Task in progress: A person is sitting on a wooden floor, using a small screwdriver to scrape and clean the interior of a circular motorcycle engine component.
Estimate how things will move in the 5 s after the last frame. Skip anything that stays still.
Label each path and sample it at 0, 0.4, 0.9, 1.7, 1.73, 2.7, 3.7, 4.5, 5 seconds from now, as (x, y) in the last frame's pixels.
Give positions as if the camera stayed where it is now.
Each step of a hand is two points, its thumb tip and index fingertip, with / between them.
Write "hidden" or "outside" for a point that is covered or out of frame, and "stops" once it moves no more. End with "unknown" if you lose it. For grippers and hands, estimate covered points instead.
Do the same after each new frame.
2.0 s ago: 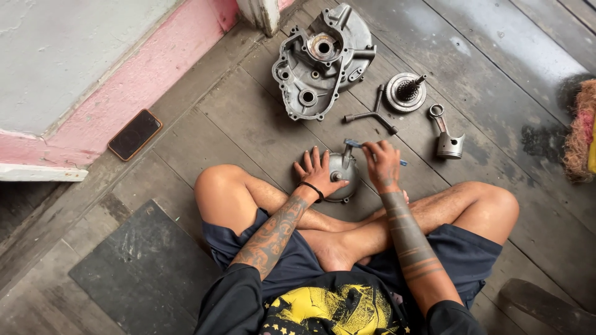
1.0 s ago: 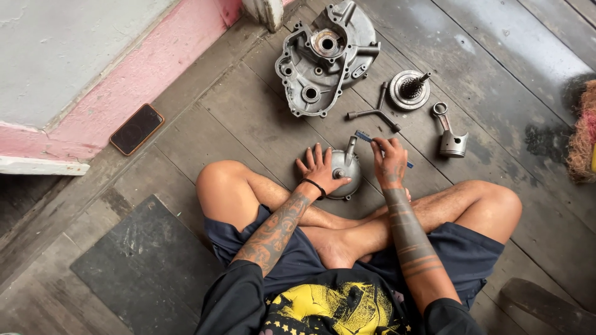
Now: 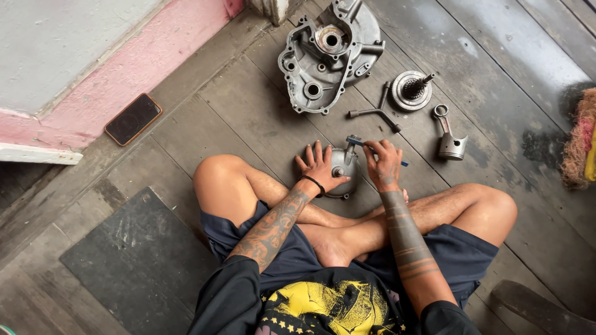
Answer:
right hand: (363, 146)/(365, 146) (366, 146)/(368, 145) (366, 143)/(368, 142) (375, 146)/(373, 146) (375, 147)/(374, 147) (375, 151)/(372, 153) (371, 155)/(374, 157) stops

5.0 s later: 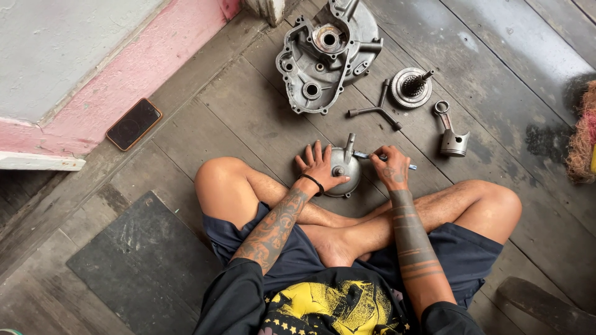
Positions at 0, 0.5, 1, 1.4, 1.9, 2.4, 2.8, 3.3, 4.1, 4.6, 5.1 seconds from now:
right hand: (371, 156)/(375, 158) (363, 155)/(367, 157) (361, 160)/(365, 161) (365, 154)/(369, 156) (362, 154)/(367, 157) (358, 156)/(363, 158) (368, 147)/(373, 150) (361, 150)/(366, 152) (375, 145)/(380, 147) (364, 151)/(370, 153) (359, 157)/(364, 157)

